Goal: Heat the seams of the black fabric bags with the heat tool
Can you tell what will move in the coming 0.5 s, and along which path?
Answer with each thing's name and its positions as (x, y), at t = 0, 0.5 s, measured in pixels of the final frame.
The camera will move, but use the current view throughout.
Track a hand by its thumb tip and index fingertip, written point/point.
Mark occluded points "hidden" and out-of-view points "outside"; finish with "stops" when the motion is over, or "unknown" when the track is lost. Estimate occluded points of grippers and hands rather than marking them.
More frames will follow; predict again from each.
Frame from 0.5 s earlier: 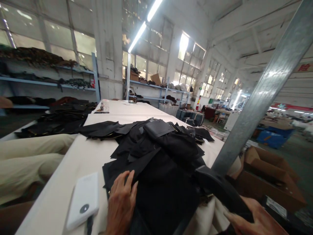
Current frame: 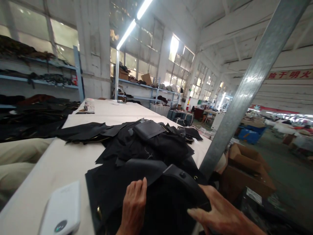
black fabric bag with gold zipper: (147, 196) (136, 189)
left hand: (139, 191)/(145, 178) (143, 194)/(150, 183)

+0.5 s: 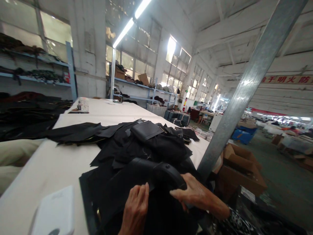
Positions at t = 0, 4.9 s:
black fabric bag with gold zipper: (134, 193) (152, 142)
left hand: (142, 197)/(149, 185) (123, 216)/(119, 208)

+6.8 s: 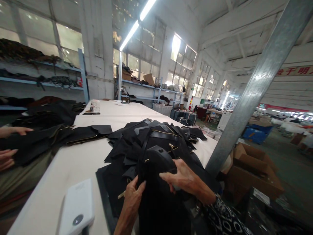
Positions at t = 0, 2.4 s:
black handheld heat tool: (161, 162) (217, 218)
black fabric bag with gold zipper: (159, 195) (183, 209)
left hand: (149, 179)/(148, 173) (162, 165)/(158, 170)
right hand: (161, 177)/(165, 181) outside

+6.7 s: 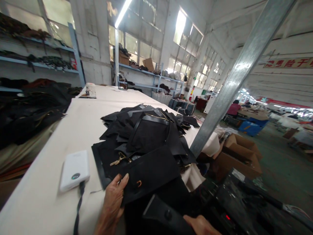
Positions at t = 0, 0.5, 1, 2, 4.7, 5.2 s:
black handheld heat tool: hidden hidden (178, 188) (163, 197) (174, 188) (165, 176)
black fabric bag with gold zipper: (149, 184) (147, 183) (146, 191) (140, 184) (136, 155) (138, 154)
left hand: (131, 175)/(130, 172) (129, 178)/(130, 178) (120, 180)/(120, 186) (122, 171)/(121, 168) (136, 188)/(147, 178) (135, 189)/(147, 178)

